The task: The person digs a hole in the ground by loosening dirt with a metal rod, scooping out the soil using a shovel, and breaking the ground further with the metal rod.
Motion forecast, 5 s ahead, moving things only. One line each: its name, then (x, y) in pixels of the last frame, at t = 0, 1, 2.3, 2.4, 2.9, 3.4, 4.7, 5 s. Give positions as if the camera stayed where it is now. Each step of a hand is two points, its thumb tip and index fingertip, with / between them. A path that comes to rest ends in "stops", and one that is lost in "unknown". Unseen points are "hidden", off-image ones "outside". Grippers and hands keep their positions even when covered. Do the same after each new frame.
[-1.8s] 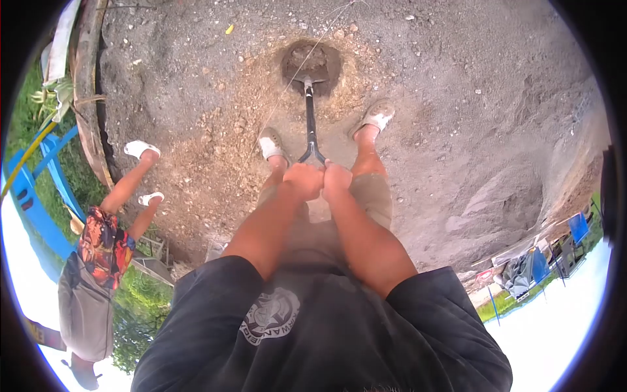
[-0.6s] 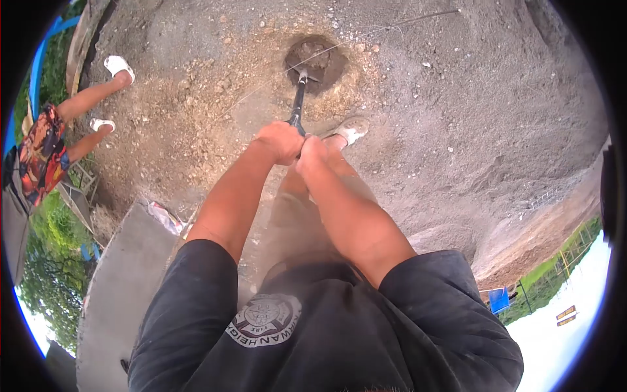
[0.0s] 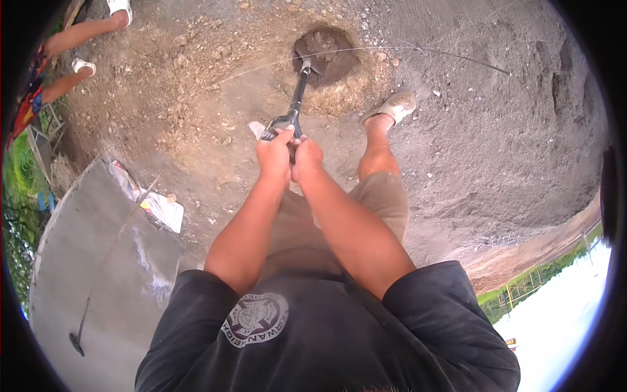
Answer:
shovel with black D-handle: (299, 93) (298, 85) (267, 139) (266, 152) (237, 145) (257, 175) (216, 121) (213, 120)
left hand: (290, 126)/(287, 131) (277, 143)/(270, 149) (215, 245)/(212, 248) (220, 259)/(217, 261) (252, 265)/(253, 269) (206, 291)/(206, 289) (228, 300)/(211, 279) (232, 299)/(227, 282)
right hand: (302, 135)/(294, 135) (288, 85)/(295, 86) (255, 152)/(258, 153) (254, 168)/(256, 169) (229, 174)/(233, 171) (234, 205)/(235, 204) (204, 151)/(211, 150) (204, 157)/(207, 157)

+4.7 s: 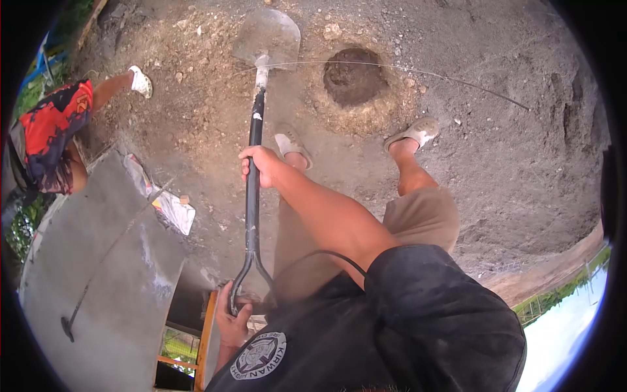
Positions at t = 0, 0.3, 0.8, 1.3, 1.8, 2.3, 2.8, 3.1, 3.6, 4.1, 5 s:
shovel with black D-handle: (257, 127) (255, 126) (278, 181) (368, 148) (427, 64) (439, 77) (432, 97) (395, 109) (399, 86) (366, 117) (363, 106)
left hand: (250, 308)/(233, 285) (254, 307)/(248, 289) (202, 332)/(202, 316) (341, 301)/(355, 289) (471, 53)/(473, 52) (452, 75)/(453, 60) (442, 89)/(445, 83) (398, 163)/(409, 155) (415, 110)/(418, 106) (358, 204)/(358, 204) (375, 168)/(375, 165)
right hand: (239, 155)/(246, 156) (240, 162)/(243, 162) (250, 205)/(252, 206) (333, 130)/(335, 136) (401, 58)/(396, 50) (412, 49)/(408, 42) (400, 66)/(400, 68) (370, 113)/(372, 120) (382, 86)/(385, 92) (351, 139)/(348, 135) (353, 119)/(357, 123)

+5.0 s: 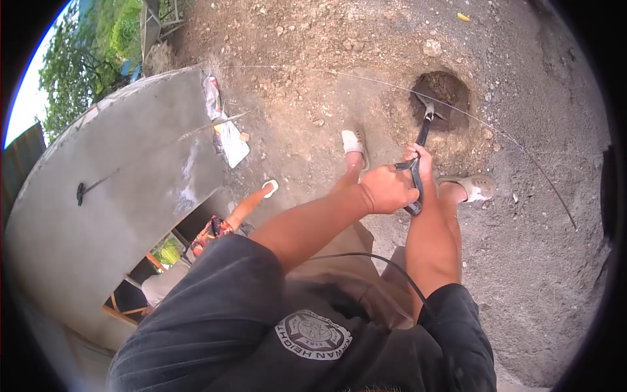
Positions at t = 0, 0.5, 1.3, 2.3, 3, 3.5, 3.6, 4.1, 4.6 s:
shovel with black D-handle: (423, 133) (409, 148) (405, 150) (336, 184) (311, 200) (331, 189) (342, 190) (416, 187) (447, 107)
left hand: (400, 196)/(401, 194) (367, 222)/(368, 220) (366, 198)/(364, 204) (247, 240)/(247, 245) (235, 256)/(234, 260) (236, 248)/(235, 236) (247, 265)/(244, 253) (358, 269)/(373, 264) (446, 113)/(450, 103)
right hand: (413, 141)/(415, 147) (390, 169)/(392, 166) (404, 135)/(405, 141) (315, 192)/(318, 194) (287, 215)/(288, 216) (329, 186)/(329, 190) (345, 184)/(345, 189) (411, 152)/(407, 154) (441, 99)/(431, 91)

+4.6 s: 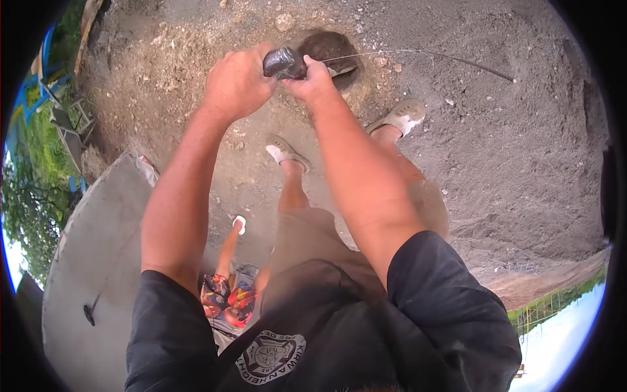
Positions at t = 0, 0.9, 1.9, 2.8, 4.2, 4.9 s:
shovel with black D-handle: (297, 67) (337, 128) (324, 111) (323, 124) (326, 117) (277, 172)
left hand: (271, 77)/(273, 65) (346, 199)/(351, 190) (326, 192)/(330, 184) (337, 210)/(341, 201) (352, 217)/(352, 214) (264, 292)/(263, 292)
right hand: (301, 62)/(290, 61) (338, 145)/(333, 145) (321, 139)/(318, 137) (328, 157)/(331, 156) (327, 126)/(331, 128) (277, 184)/(279, 187)

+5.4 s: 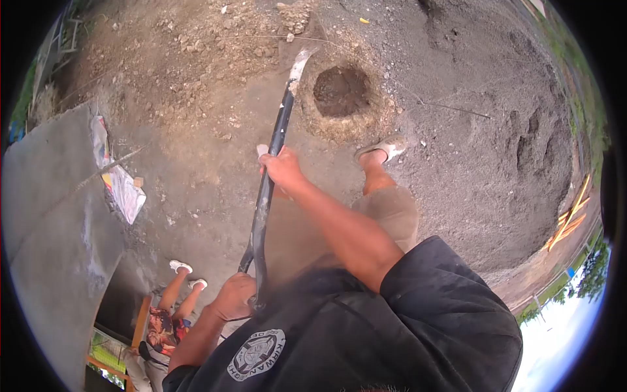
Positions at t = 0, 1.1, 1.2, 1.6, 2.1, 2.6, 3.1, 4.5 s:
shovel with black D-handle: (281, 125) (370, 84) (367, 89) (381, 92) (368, 126) (366, 121) (355, 122) (299, 158)
left hand: (252, 301)/(255, 294) (390, 78)/(390, 70) (378, 86)/(378, 79) (372, 99)/(372, 91) (374, 185)/(378, 178) (376, 177)/(379, 171) (372, 198)/(372, 196) (301, 339)/(303, 334)
right hand: (263, 156)/(268, 158) (358, 81)/(353, 80) (353, 81)/(347, 81) (358, 87)/(358, 89) (362, 150)/(356, 146) (353, 146)/(353, 149) (344, 143)/(346, 145) (280, 184)/(280, 189)

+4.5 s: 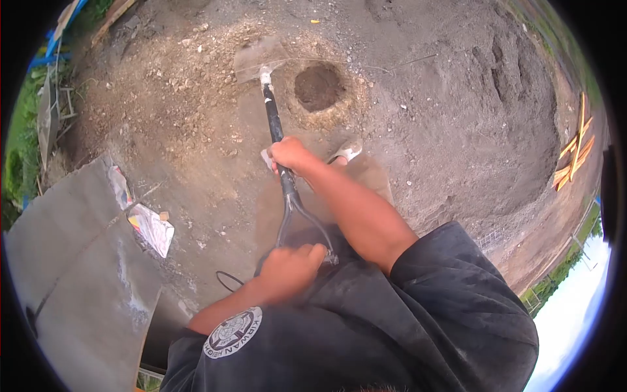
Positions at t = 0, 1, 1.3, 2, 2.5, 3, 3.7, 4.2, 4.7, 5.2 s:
shovel with black D-handle: (273, 120) (397, 271) (363, 263) (320, 314) (320, 290) (332, 273) (315, 291) (313, 292) (312, 296) (318, 289)
left hand: (311, 265)/(311, 256) (369, 319)/(391, 282) (317, 246)/(331, 224) (168, 215)/(164, 202) (144, 262)/(138, 259) (169, 275)/(165, 265) (165, 263)/(161, 252) (147, 256)/(142, 246) (157, 256)/(153, 246) (155, 266)/(150, 257)
right hand: (272, 151)/(273, 155) (394, 309)/(408, 276) (351, 304)/(381, 295) (365, 358)/(380, 353) (372, 333)/(385, 327) (399, 306)/(412, 304) (371, 327)/(385, 326) (362, 336)/(374, 337) (360, 336)/(372, 336) (370, 327)/(382, 328)

